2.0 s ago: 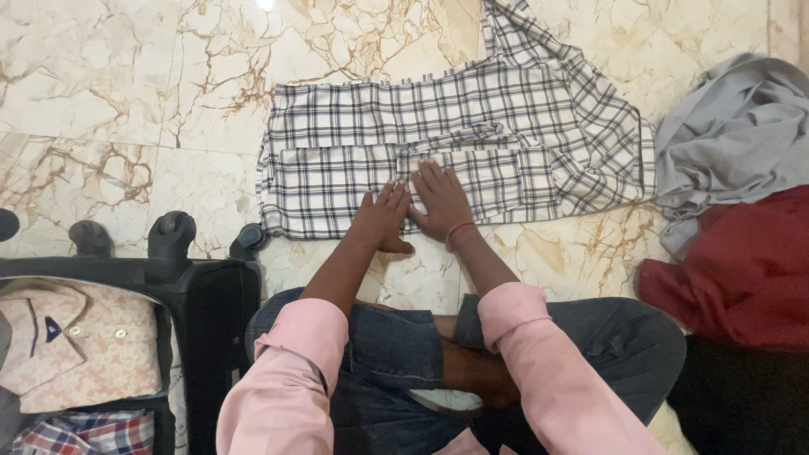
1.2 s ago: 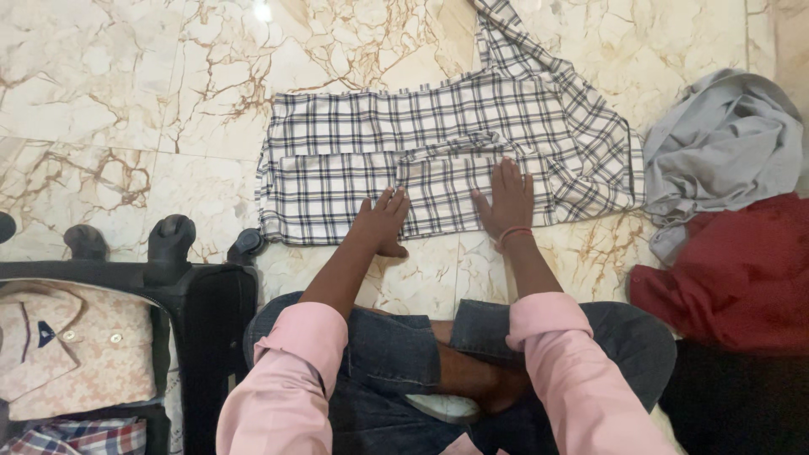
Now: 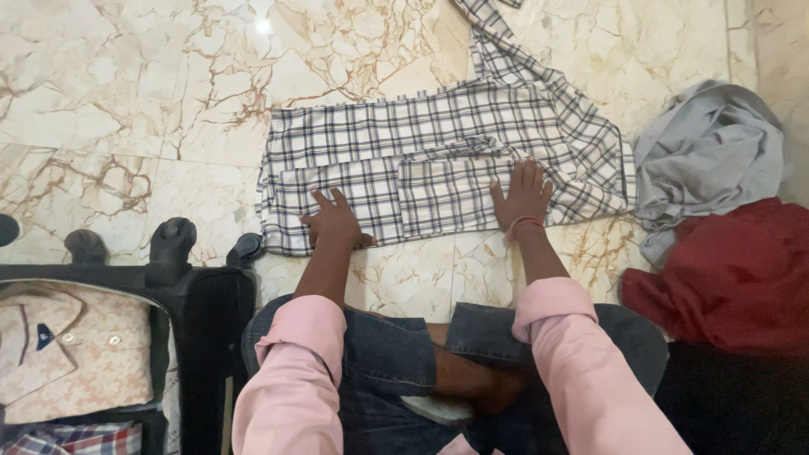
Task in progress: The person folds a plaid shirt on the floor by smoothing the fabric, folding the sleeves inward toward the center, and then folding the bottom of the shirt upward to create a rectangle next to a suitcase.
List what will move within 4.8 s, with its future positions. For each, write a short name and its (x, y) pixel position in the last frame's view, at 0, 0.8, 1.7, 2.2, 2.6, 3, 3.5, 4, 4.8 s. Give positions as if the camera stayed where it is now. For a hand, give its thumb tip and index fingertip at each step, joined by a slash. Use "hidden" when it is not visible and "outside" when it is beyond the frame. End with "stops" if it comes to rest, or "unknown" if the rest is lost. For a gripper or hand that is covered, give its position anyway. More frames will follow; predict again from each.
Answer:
black and white plaid shirt: (453, 158) (453, 158) (453, 158) (453, 158) (453, 158) (453, 158) (453, 158) (445, 158) (462, 178)
left hand: (375, 244)/(331, 188) (364, 251)/(325, 190) (341, 230)/(323, 187) (373, 216)/(349, 174) (390, 230)/(384, 192) (367, 178)/(352, 140) (333, 130)/(328, 104) (315, 121)/(317, 118) (300, 145)/(298, 143)
right hand: (494, 184)/(522, 162) (491, 188)/(517, 166) (490, 190)/(515, 170) (486, 189)/(511, 168) (445, 198)/(460, 169) (486, 152)/(494, 143) (514, 106)/(531, 88) (531, 84)/(545, 77) (594, 107)/(603, 96)

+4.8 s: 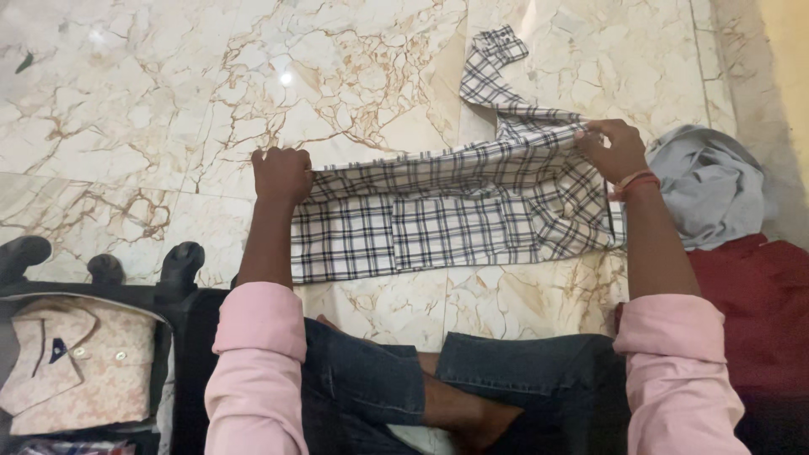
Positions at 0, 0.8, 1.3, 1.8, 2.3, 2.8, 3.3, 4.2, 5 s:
black and white plaid shirt: (455, 202) (458, 234) stops
left hand: (307, 173)/(306, 171) (308, 258)/(311, 256) (305, 259)/(308, 257) (306, 271)/(308, 263) (339, 260)/(337, 234) (414, 265)/(410, 215) (413, 267)/(397, 206) (360, 280)/(338, 206) (360, 280)/(340, 204)
right hand: (578, 138)/(587, 128) (586, 248)/(585, 243) (598, 246)/(597, 238) (580, 266)/(581, 264) (565, 235)/(568, 232) (413, 239)/(417, 206) (403, 239)/(413, 203) (440, 222)/(472, 193) (439, 222)/(472, 194)

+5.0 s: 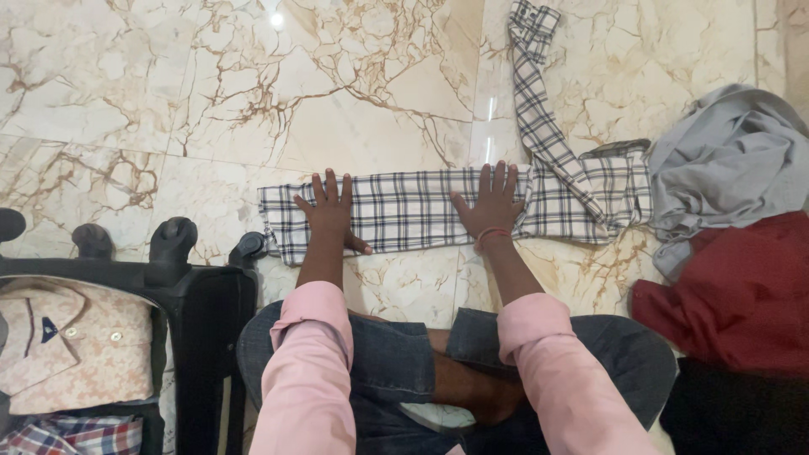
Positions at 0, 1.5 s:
right hand: (452, 195)/(488, 165) (494, 144)/(516, 139)

